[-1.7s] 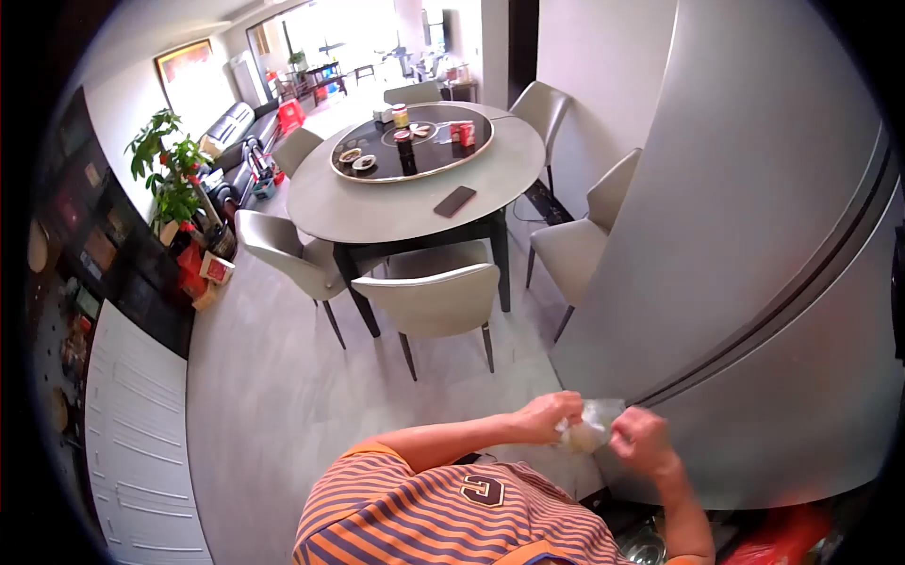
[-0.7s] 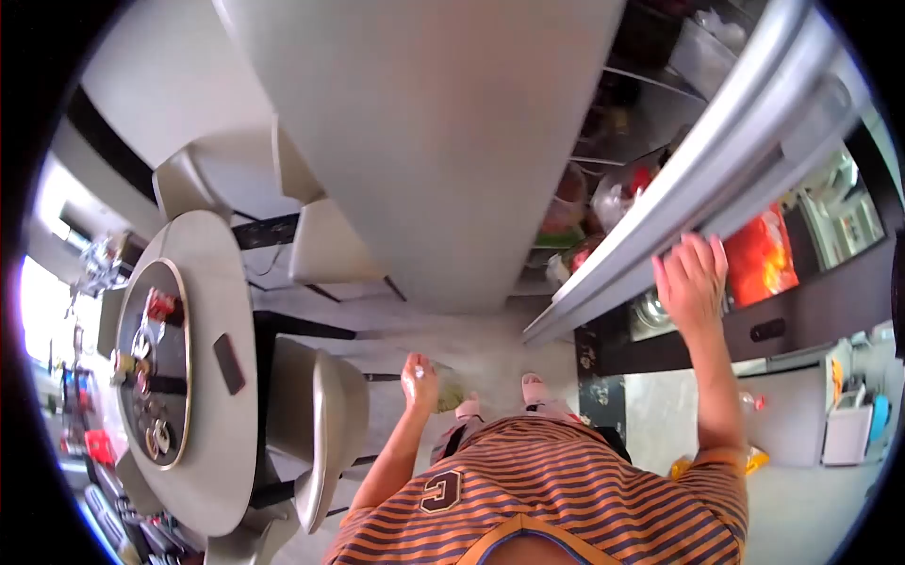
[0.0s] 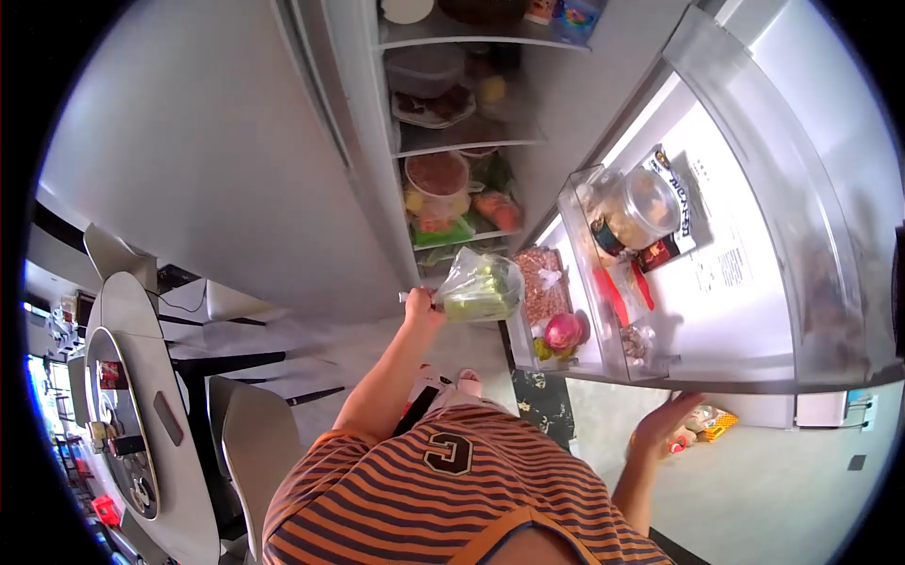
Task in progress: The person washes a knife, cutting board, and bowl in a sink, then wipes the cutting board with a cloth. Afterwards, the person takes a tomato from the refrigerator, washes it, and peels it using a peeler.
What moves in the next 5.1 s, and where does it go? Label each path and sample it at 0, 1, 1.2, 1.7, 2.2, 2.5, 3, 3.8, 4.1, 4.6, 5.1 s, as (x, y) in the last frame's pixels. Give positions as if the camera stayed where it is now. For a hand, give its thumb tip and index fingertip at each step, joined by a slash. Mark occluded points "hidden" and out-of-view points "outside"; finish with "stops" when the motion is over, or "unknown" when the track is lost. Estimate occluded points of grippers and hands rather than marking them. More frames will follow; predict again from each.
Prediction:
clear bag of green vegetables: (479, 288) (466, 188) (468, 177) hidden hidden hidden hidden hidden hidden hidden hidden
silver refrigerator door: (714, 261) (688, 290) stops
left hand: (426, 288)/(426, 288) (454, 186)/(461, 190) (453, 171)/(447, 171) (439, 136)/(435, 137) (428, 130)/(427, 130) (423, 131)/(425, 131) (434, 138)/(439, 134) (446, 388)/(441, 385) (430, 368)/(425, 366) (412, 380)/(410, 382) (428, 321)/(426, 322)
right hand: (698, 400)/(691, 381) (507, 286)/(502, 286) (503, 344)/(499, 346) (502, 383)/(502, 386) (513, 396)/(512, 401) (512, 393)/(512, 398) (497, 381)/(495, 382) (465, 359)/(464, 358) (468, 286)/(474, 282) (499, 202)/(512, 196) (496, 219)/(500, 220)

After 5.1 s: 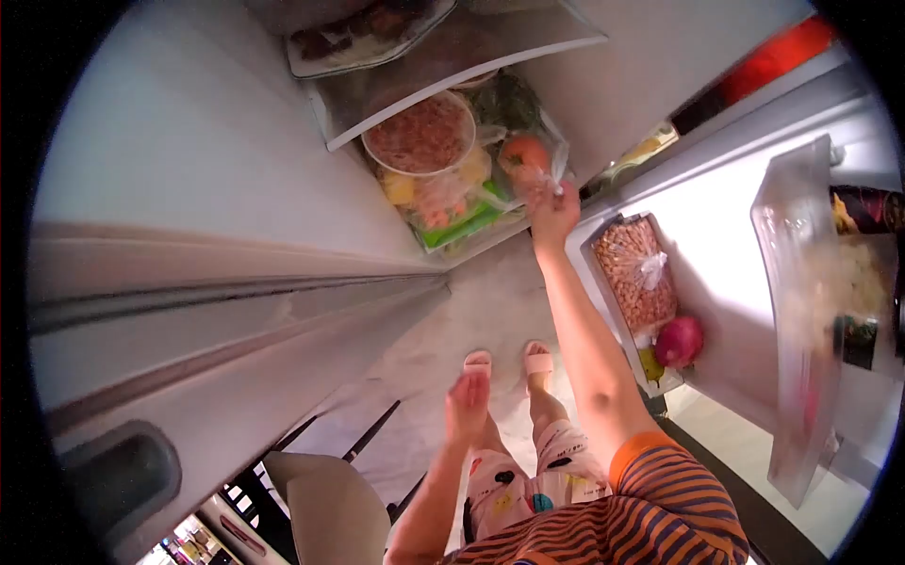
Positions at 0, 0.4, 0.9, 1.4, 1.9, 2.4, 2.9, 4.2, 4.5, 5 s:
clear bag of tomatoes: (529, 165) (558, 360) (515, 560) (520, 559) outside (546, 543) (533, 493) (432, 509) (438, 494) (451, 537)
left hand: (488, 380)/(485, 378) (554, 366)/(556, 351) outside outside outside (517, 554)/(510, 554) (420, 507)/(420, 487) outside (352, 554)/(378, 523) (361, 561)/(398, 528)
right hand: (545, 180)/(550, 180) (569, 366)/(572, 352) outside/(553, 557) outside outside (615, 548)/(610, 540) (633, 504)/(629, 500) (406, 507)/(396, 491) (448, 500)/(436, 474) outside/(553, 519)

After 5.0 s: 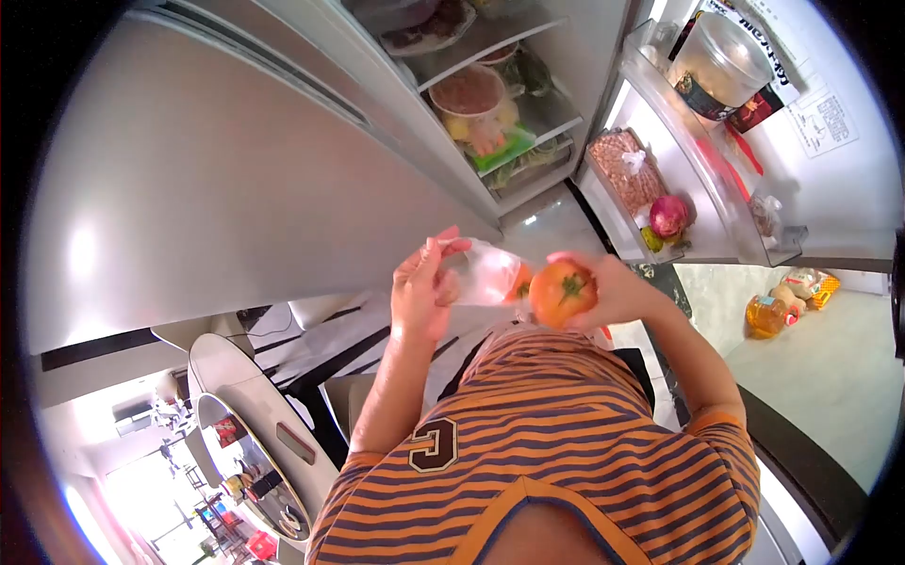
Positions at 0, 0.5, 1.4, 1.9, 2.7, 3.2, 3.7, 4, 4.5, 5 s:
clear bag of tomatoes: (488, 275) (470, 260) (485, 272) (495, 280) (503, 291) (511, 294) (508, 309) (522, 290) (547, 244) (544, 105)
tomato: (563, 292) (555, 297) (530, 307) (545, 322) (551, 311) (581, 303) (571, 315) (637, 324) (590, 244) (779, 351)
left hand: (429, 240)/(454, 233) (402, 228)/(427, 217) (530, 281)/(539, 266) (498, 256)/(511, 282) (502, 255)/(514, 257) (497, 298)/(517, 285) (498, 290)/(513, 285) (466, 263)/(473, 261) (550, 219)/(553, 225) (549, 94)/(547, 99)
right hand: (575, 325)/(555, 257) (584, 298)/(547, 271) (543, 349)/(523, 278) (562, 358)/(527, 276) (576, 349)/(530, 272) (606, 343)/(542, 265) (617, 350)/(529, 275) (695, 348)/(593, 266) (629, 268)/(585, 220) (804, 359)/(770, 324)

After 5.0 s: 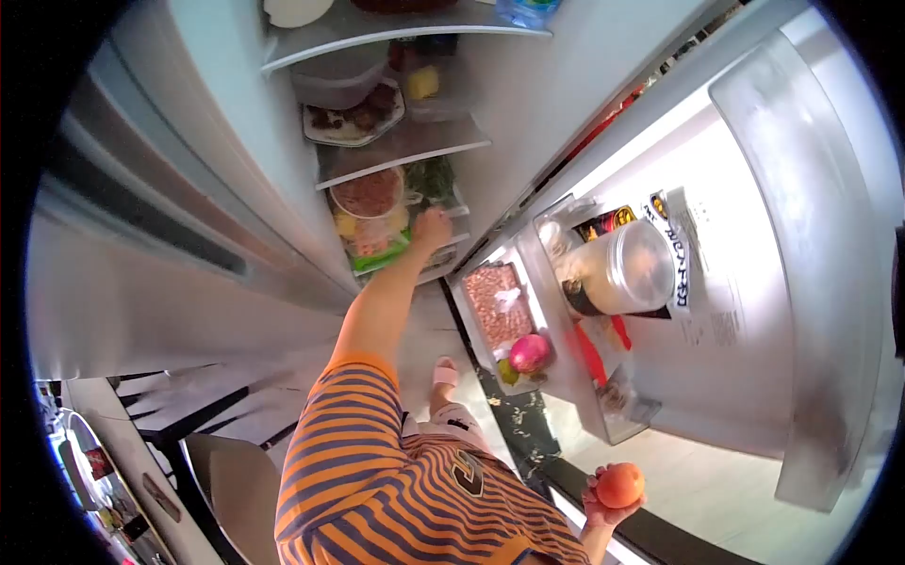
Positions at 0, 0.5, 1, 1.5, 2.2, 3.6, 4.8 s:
silver refrigerator door: (679, 297) (679, 285) (662, 361) (466, 268) hidden hidden hidden
tomato: (619, 486) (660, 451) (570, 513) (564, 473) (725, 438) (744, 178) (668, 42)
left hand: (444, 217)/(441, 220) (414, 304)/(414, 302) (366, 387)/(364, 383) (515, 462)/(550, 448) (728, 427)/(724, 427) (746, 171)/(741, 173) (668, 41)/(663, 40)
right hand: (645, 492)/(613, 464) (679, 450)/(667, 422) (599, 508)/(562, 488) (553, 498)/(595, 448) (718, 445)/(735, 444) (748, 183)/(745, 174) (671, 46)/(666, 35)

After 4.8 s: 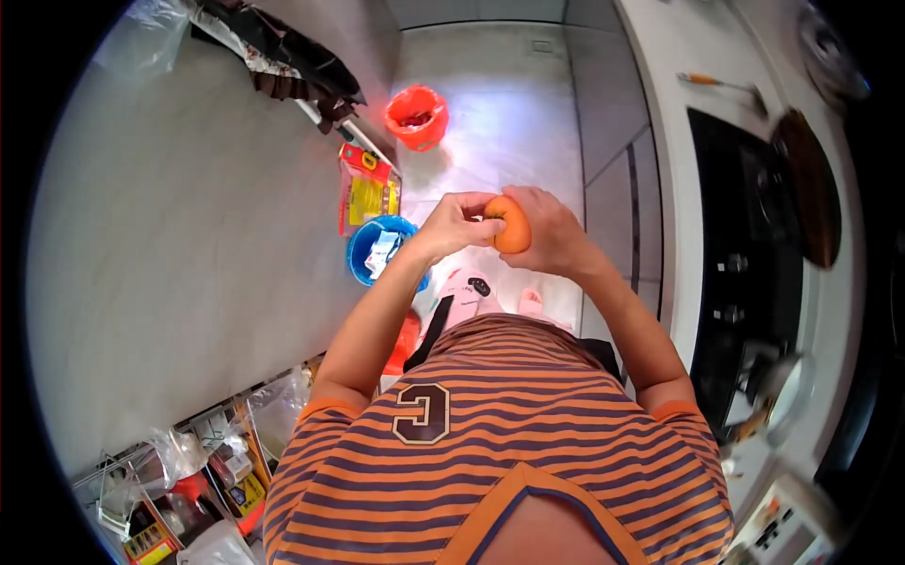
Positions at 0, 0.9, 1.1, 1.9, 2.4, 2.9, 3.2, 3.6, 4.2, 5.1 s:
tomato: (506, 225) (467, 9) outside outside outside outside outside outside outside outside
left hand: (503, 225)/(508, 205) (463, 14)/(474, 11) outside outside outside outside outside outside outside outside
right hand: (511, 248)/(510, 193) (472, 11)/outside outside outside outside outside outside outside stops

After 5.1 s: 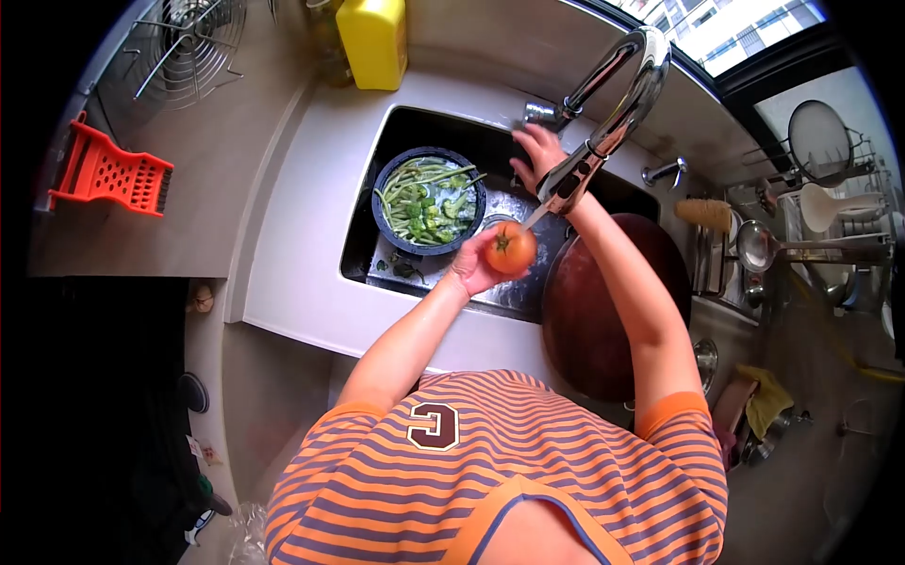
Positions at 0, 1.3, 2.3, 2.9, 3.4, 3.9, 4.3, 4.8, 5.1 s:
tomato: (509, 249) (490, 266) (486, 261) (482, 267) (480, 264) (490, 266) stops
red peeler-grater: (116, 174) (116, 174) (182, 137) (537, 297) (556, 272) outside outside (712, 365) (579, 266)
left hand: (494, 227)/(517, 227) (476, 240)/(490, 241) (472, 233)/(491, 242) (467, 235)/(499, 250) (466, 236)/(496, 251) (479, 245)/(496, 247) (484, 246)/(497, 248) (479, 240)/(501, 256) (477, 242)/(505, 256)

